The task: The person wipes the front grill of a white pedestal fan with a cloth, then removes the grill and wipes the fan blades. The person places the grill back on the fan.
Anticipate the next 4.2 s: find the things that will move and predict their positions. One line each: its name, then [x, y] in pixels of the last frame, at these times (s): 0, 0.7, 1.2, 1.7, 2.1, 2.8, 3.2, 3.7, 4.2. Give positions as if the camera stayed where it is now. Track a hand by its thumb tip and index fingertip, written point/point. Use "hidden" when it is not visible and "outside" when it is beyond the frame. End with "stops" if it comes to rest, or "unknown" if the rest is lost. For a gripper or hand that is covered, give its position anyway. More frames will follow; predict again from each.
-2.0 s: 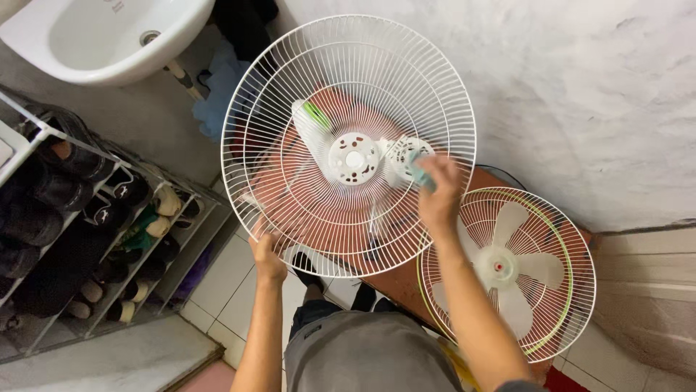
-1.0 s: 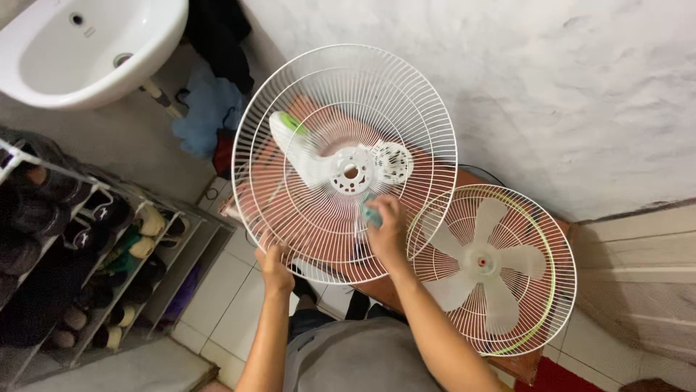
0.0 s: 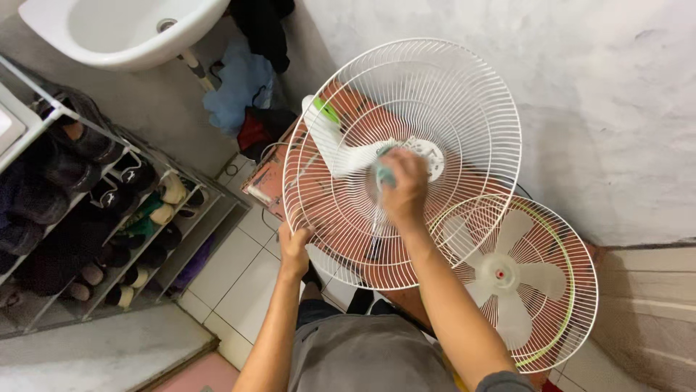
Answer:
white wire fan grill: [402, 163] [382, 179] [384, 180] [375, 129] [343, 124] [320, 130] [231, 138] [184, 153] [259, 112]
teal cleaning cloth: [384, 174] [408, 209] [448, 155] [380, 215] [466, 207] [410, 202] [349, 180] [306, 191] [328, 218]
left hand: [308, 232]/[312, 208] [295, 240]/[299, 216] [292, 238]/[296, 211] [314, 221]/[304, 198] [293, 229]/[286, 203] [263, 223]/[204, 214] [238, 221]/[223, 244] [65, 178]/[106, 208] [151, 186]/[175, 175]
right hand: [379, 177]/[381, 163] [409, 213]/[399, 205] [451, 166]/[441, 151] [382, 224]/[378, 210] [483, 201]/[487, 190] [412, 196]/[417, 180] [347, 156]/[353, 144] [304, 178]/[306, 172] [344, 197]/[331, 196]

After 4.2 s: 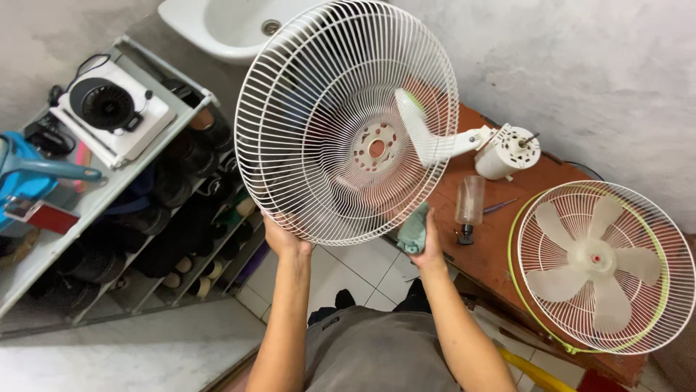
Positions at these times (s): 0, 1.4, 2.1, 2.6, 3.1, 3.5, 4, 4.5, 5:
white wire fan grill: [355, 128] [524, 122] [524, 108] [542, 96] [546, 80] [543, 88] [546, 99] [534, 93] [545, 80]
teal cleaning cloth: [413, 229] [523, 182] [507, 153] [507, 117] [542, 104] [574, 107] [617, 100] [508, 136] [588, 124]
left hand: [262, 205]/[280, 193] [420, 177]/[434, 163] [410, 132]/[427, 122] [419, 111]/[438, 108] [424, 92]/[444, 87] [422, 90]/[438, 89] [427, 92]/[443, 91] [420, 93]/[437, 90] [421, 77]/[441, 76]
right hand: [431, 208]/[414, 207] [517, 189]/[527, 176] [500, 154]/[503, 135] [507, 122]/[507, 106] [555, 115]/[550, 95] [577, 113]/[583, 98] [602, 106]/[623, 92] [504, 140]/[504, 127] [585, 131]/[598, 110]

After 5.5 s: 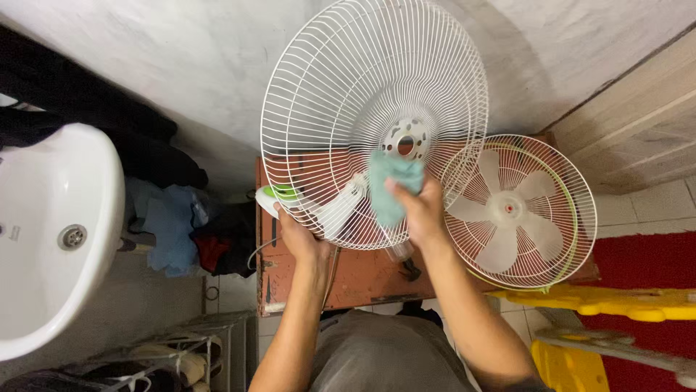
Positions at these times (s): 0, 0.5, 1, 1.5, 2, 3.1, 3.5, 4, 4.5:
white wire fan grill: [383, 126] [384, 145] [392, 156] [408, 166] [367, 140] [382, 115] [403, 102] [394, 103] [395, 105]
teal cleaning cloth: [394, 185] [337, 222] [321, 233] [326, 165] [367, 139] [405, 209] [467, 171] [506, 179] [459, 196]
left hand: [277, 203]/[296, 186] [282, 207]/[305, 191] [286, 207]/[312, 198] [300, 206]/[324, 198] [269, 206]/[289, 188] [297, 212]/[306, 190] [324, 213]/[329, 181] [334, 221]/[333, 198] [335, 222]/[337, 204]
right hand: [390, 183]/[392, 165] [335, 227]/[327, 219] [331, 225]/[309, 230] [325, 165]/[319, 149] [362, 152]/[357, 135] [407, 202]/[403, 194] [460, 177]/[468, 163] [517, 174]/[516, 169] [462, 190]/[464, 175]

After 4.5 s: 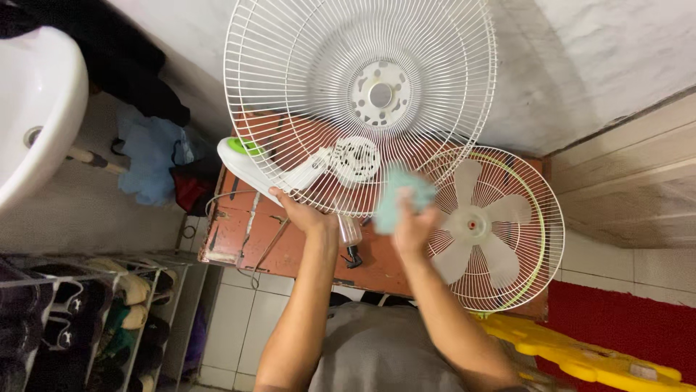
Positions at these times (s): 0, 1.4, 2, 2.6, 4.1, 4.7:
white wire fan grill: [367, 87] [385, 129] [391, 111] [351, 88] [352, 81] [349, 77]
teal cleaning cloth: [400, 197] [477, 204] [458, 206] [396, 219] [424, 201] [372, 133]
left hand: [271, 189]/[288, 174] [248, 136]/[270, 134] [276, 170]/[295, 157] [213, 103]/[236, 99] [314, 185]/[296, 168] [311, 183]/[290, 170]
right hand: [404, 191]/[412, 177] [511, 183]/[489, 167] [505, 192]/[484, 179] [416, 209]/[407, 209] [436, 194]/[439, 182] [371, 147]/[371, 126]

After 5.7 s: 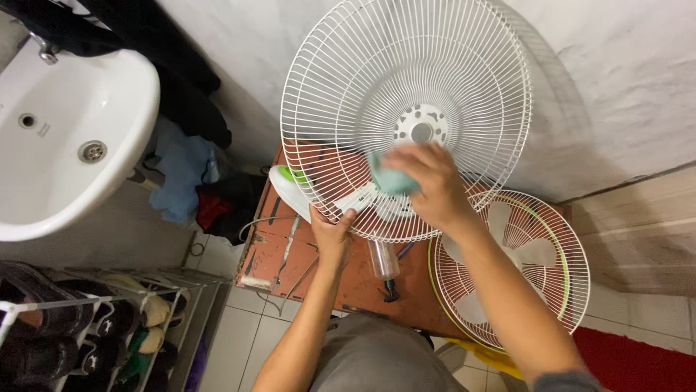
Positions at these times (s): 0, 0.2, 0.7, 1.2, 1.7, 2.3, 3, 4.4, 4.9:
white wire fan grill: [411, 122] [409, 123] [403, 115] [397, 117] [392, 116] [396, 120] [404, 127] [405, 126] [426, 124]
teal cleaning cloth: [390, 174] [356, 179] [323, 154] [359, 220] [324, 202] [480, 187] [454, 172] [488, 238] [472, 248]
left hand: [353, 210]/[329, 190] [347, 206]/[323, 189] [333, 203]/[308, 182] [295, 198]/[303, 184] [298, 194]/[303, 180] [300, 204]/[309, 187] [328, 221]/[330, 198] [313, 204]/[331, 200] [343, 219]/[364, 210]
right hand: [397, 180]/[381, 168] [361, 177]/[342, 180] [336, 160]/[320, 155] [358, 230]/[344, 231] [327, 207]/[313, 214] [476, 193]/[479, 178] [461, 183]/[461, 160] [476, 236]/[495, 225] [457, 238]/[476, 237]

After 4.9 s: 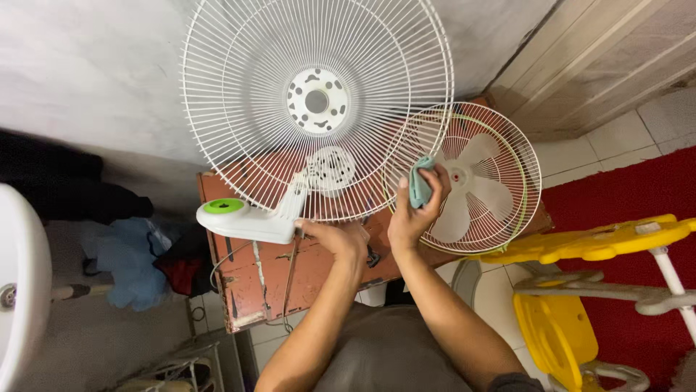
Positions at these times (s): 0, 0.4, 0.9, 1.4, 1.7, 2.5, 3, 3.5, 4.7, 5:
white wire fan grill: [318, 93] [324, 92] [316, 99] [314, 87] [311, 101] [327, 136] [331, 88] [329, 108] [301, 100] [294, 99]
teal cleaning cloth: [420, 181] [433, 170] [433, 170] [419, 203] [382, 212] [433, 184] [404, 188] [411, 179] [388, 196] [375, 196]
left hand: [299, 222]/[317, 200] [300, 216]/[317, 197] [263, 212]/[274, 187] [264, 212]/[275, 187] [263, 219]/[276, 193] [201, 216]/[224, 193] [294, 231]/[306, 207] [269, 225]/[278, 201] [226, 215]/[229, 193] [254, 217]/[239, 208]
right hand: [402, 180]/[418, 169] [415, 169]/[432, 160] [422, 171]/[432, 154] [426, 205]/[429, 191] [377, 218]/[383, 207] [465, 158]/[442, 150] [431, 168]/[399, 157] [444, 164]/[422, 156] [396, 170]/[377, 175] [382, 177]/[371, 177]

